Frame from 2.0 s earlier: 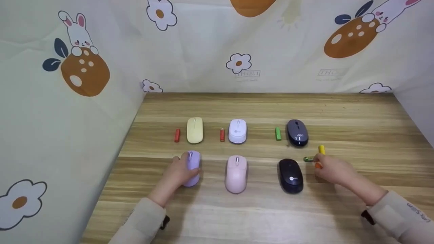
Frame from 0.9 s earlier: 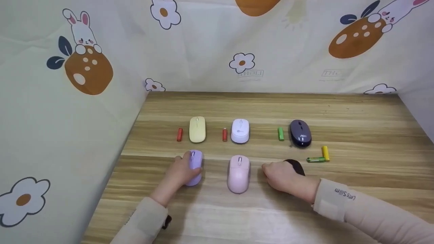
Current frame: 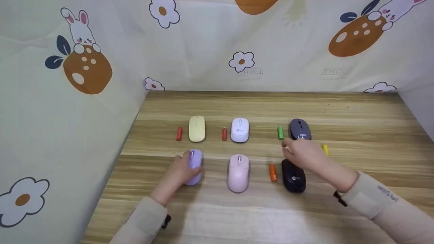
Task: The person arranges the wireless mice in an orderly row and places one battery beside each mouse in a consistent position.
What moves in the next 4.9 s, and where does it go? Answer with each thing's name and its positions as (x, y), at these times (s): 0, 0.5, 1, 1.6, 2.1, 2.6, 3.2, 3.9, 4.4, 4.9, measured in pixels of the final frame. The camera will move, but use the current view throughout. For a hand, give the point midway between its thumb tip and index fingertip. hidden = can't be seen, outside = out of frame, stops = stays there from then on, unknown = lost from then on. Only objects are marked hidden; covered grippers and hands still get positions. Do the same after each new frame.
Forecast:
green and gold battery: (315, 159) (315, 159) (314, 158) (313, 159) (310, 149) (251, 145) (217, 169) stops
right hand: (282, 151) (319, 150) (309, 161) (309, 161) (304, 153) (243, 145) (211, 164) (213, 169) (253, 116) unknown

